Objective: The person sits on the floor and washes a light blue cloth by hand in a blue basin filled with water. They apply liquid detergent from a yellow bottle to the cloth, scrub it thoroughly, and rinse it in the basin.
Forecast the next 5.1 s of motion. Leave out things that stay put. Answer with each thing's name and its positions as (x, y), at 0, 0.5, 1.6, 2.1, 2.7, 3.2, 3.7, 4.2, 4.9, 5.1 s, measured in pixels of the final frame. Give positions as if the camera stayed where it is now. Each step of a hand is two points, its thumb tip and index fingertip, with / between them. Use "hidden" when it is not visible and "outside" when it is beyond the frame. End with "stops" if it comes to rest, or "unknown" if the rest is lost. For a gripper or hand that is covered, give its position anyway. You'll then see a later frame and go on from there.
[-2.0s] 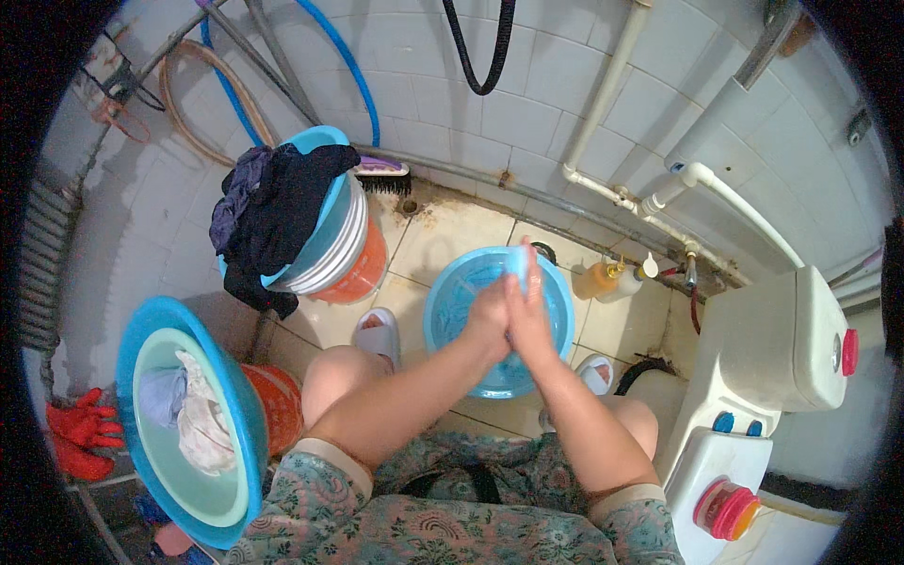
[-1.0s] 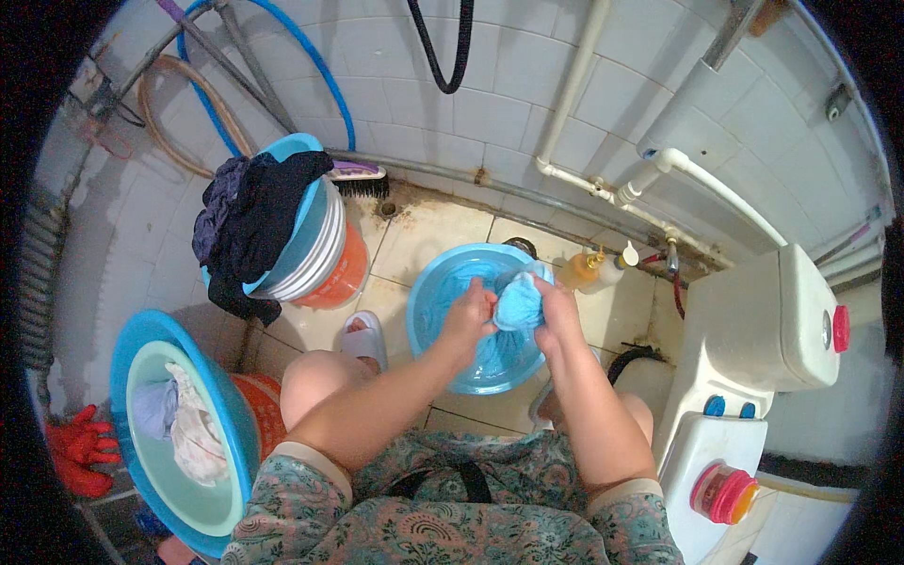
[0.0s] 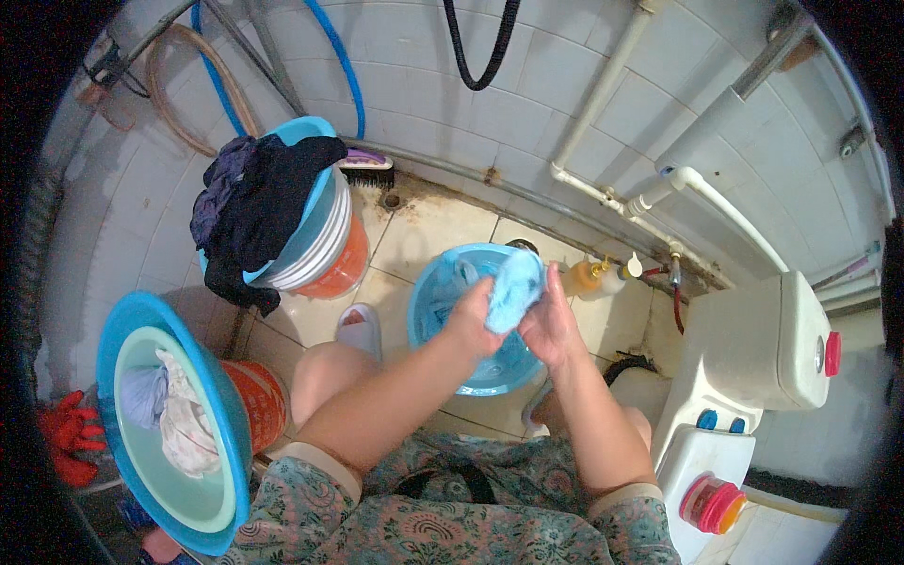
light blue cloth: (514, 292) (487, 293) (549, 285) (475, 298) (502, 307) (490, 279) (487, 303) (495, 296) (500, 293) (511, 297)
left hand: (492, 275)/(514, 274) (497, 281)/(514, 297) (472, 327)/(479, 292) (457, 238)/(486, 245) (494, 271)/(504, 275) (482, 251)/(487, 248) (486, 276)/(492, 278) (490, 278)/(507, 280) (505, 259)/(498, 262) (531, 277)/(526, 270)
right hand: (552, 268)/(518, 272) (479, 328)/(481, 326) (604, 258)/(604, 243) (493, 340)/(489, 305) (513, 312)/(513, 283) (513, 298)/(491, 315) (488, 310)/(492, 284) (493, 291)/(504, 270) (506, 303)/(530, 270) (491, 322)/(524, 264)

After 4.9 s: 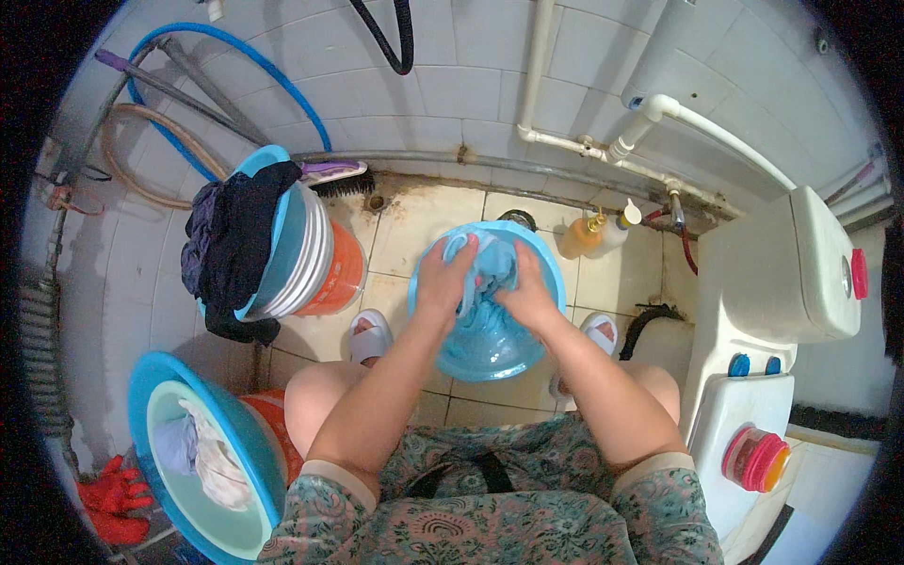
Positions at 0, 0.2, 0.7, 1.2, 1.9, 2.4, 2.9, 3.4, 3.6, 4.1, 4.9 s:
light blue cloth: (486, 273) (493, 276) (463, 265) (485, 288) (519, 319) (513, 287) (496, 309) (483, 301) (490, 303) (503, 303) (497, 303)
left hand: (478, 238)/(474, 242) (500, 252)/(497, 245) (421, 212)/(446, 221) (479, 247)/(485, 254) (505, 275)/(525, 281) (481, 291)/(516, 317) (465, 258)/(499, 261) (467, 312)/(452, 291) (483, 329)/(478, 293) (484, 336)/(481, 324) (494, 359)/(485, 312)
right hand: (497, 281)/(516, 241) (482, 305)/(506, 237) (471, 298)/(485, 275) (471, 291)/(490, 290) (532, 266)/(480, 287) (539, 256)/(535, 246) (472, 349)/(483, 326) (505, 325)/(499, 293) (511, 317)/(495, 297) (516, 330)/(517, 327) (515, 281)/(507, 288)

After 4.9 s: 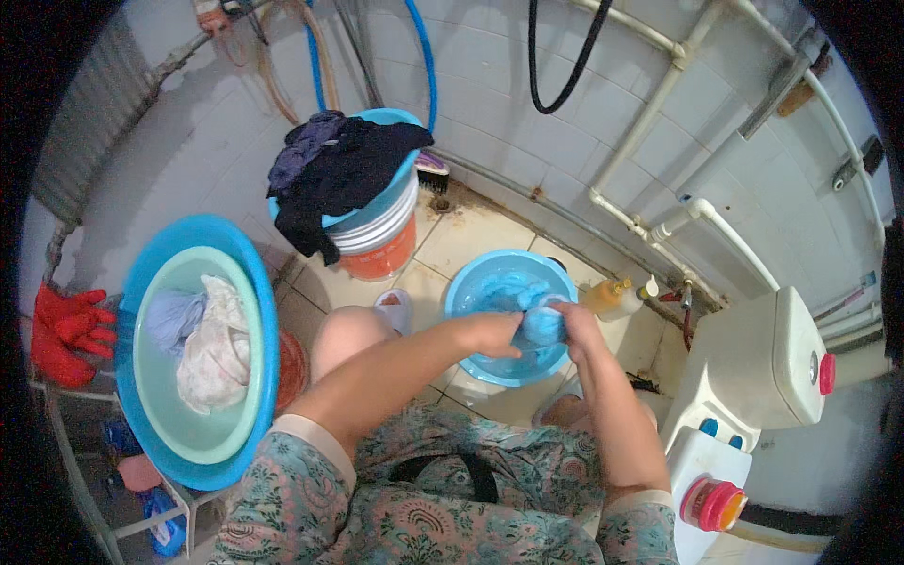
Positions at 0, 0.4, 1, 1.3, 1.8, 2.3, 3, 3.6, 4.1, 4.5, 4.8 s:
light blue cloth: (534, 314) (531, 323) (532, 300) (525, 292) (534, 283) (560, 289) (530, 294) (524, 324) (527, 319) (519, 308) (502, 312)
left hand: (518, 357)/(520, 319) (513, 349)/(506, 321) (495, 302)/(491, 281) (516, 286)/(519, 265) (524, 286)/(535, 263) (553, 336)/(549, 261) (527, 317)/(532, 305) (513, 355)/(519, 338) (524, 330)/(538, 289) (522, 324)/(529, 316) (519, 342)/(518, 341)
right hand: (554, 301)/(544, 306) (565, 305)/(550, 301) (584, 288)/(567, 282) (542, 302)/(544, 298) (523, 304)/(529, 289) (577, 290)/(566, 260) (568, 310)/(581, 273) (541, 331)/(539, 308) (530, 328)/(533, 302) (544, 317)/(539, 281) (536, 327)/(525, 296)

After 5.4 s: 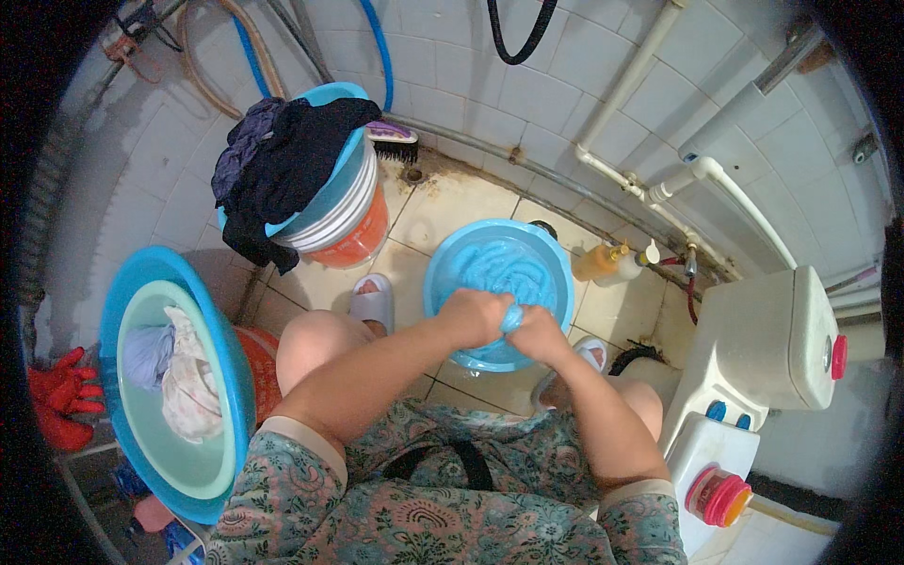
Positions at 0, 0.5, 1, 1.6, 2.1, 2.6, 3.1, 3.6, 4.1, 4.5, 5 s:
light blue cloth: (506, 307) (493, 234) (533, 290) (531, 283) (489, 288) (489, 341) (456, 304) (492, 316) (484, 338) (485, 339) (471, 332)
left hand: (498, 332)/(502, 305) (504, 232)/(491, 216) (542, 304)/(542, 272) (543, 304)/(534, 268) (471, 248)/(509, 254) (500, 272)/(532, 286) (478, 256)/(503, 262) (511, 288)/(531, 306) (528, 336)/(528, 340) (525, 356)/(525, 348) (501, 273)/(510, 301)
right hand: (509, 332)/(510, 324) (527, 276)/(502, 304) (576, 246)/(532, 252) (524, 279)/(506, 274) (512, 269)/(510, 281) (495, 306)/(512, 313) (557, 269)/(525, 298) (579, 237)/(528, 221) (532, 266)/(517, 270) (504, 295)/(507, 294) (528, 275)/(518, 277)

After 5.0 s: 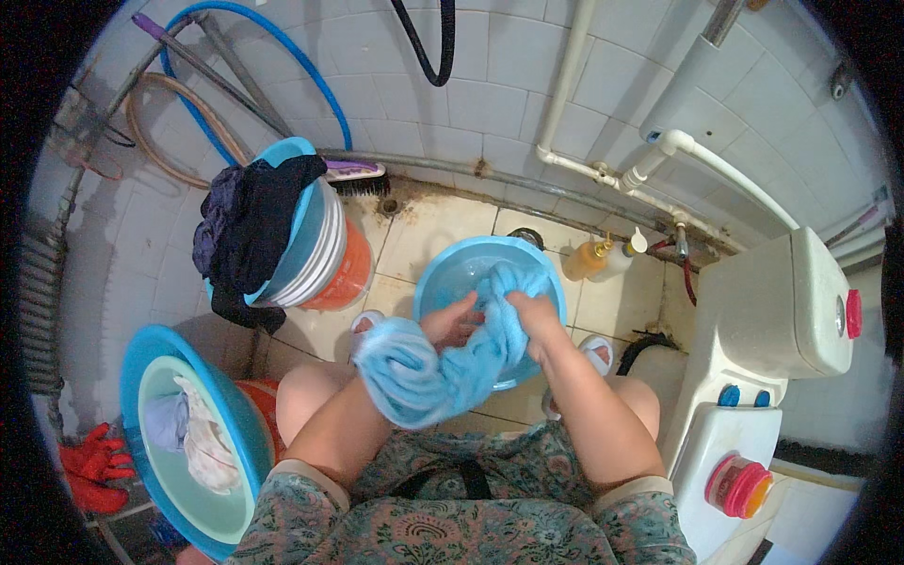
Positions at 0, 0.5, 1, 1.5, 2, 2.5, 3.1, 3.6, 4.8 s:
light blue cloth: (459, 360) (483, 359) (507, 326) (450, 267) (459, 276) (447, 306) (467, 347) (464, 338) (466, 332)
left hand: (478, 299)/(494, 323) (476, 275)/(510, 297) (491, 313)/(526, 324) (414, 253)/(445, 232) (436, 296)/(444, 270) (376, 201)/(372, 190) (478, 296)/(504, 305) (471, 285)/(493, 289) (506, 339)/(500, 305)
right hand: (507, 295)/(499, 297) (513, 282)/(512, 287) (570, 257)/(554, 252) (534, 285)/(521, 282) (541, 289)/(530, 288) (523, 302)/(516, 298) (499, 319)/(515, 320) (499, 303)/(502, 314) (527, 259)/(497, 264)

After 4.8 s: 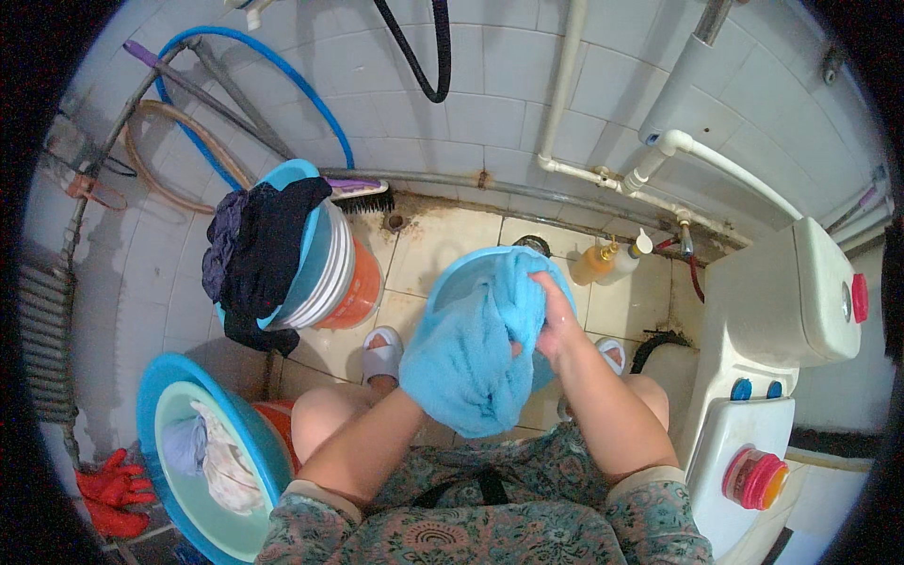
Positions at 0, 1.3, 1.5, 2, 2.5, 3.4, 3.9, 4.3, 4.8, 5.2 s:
light blue cloth: (477, 346) (467, 369) (466, 369) (479, 367) (482, 363) (463, 374) (450, 351) (457, 367) (470, 361) (472, 364)
right hand: (533, 270)/(504, 276) (546, 291)/(477, 306) (542, 272)/(485, 283) (494, 304)/(492, 313) (498, 308)/(503, 312) (480, 364)/(494, 352) (532, 291)/(493, 342) (551, 265)/(475, 275) (483, 307)/(483, 306) (487, 308)/(491, 303)

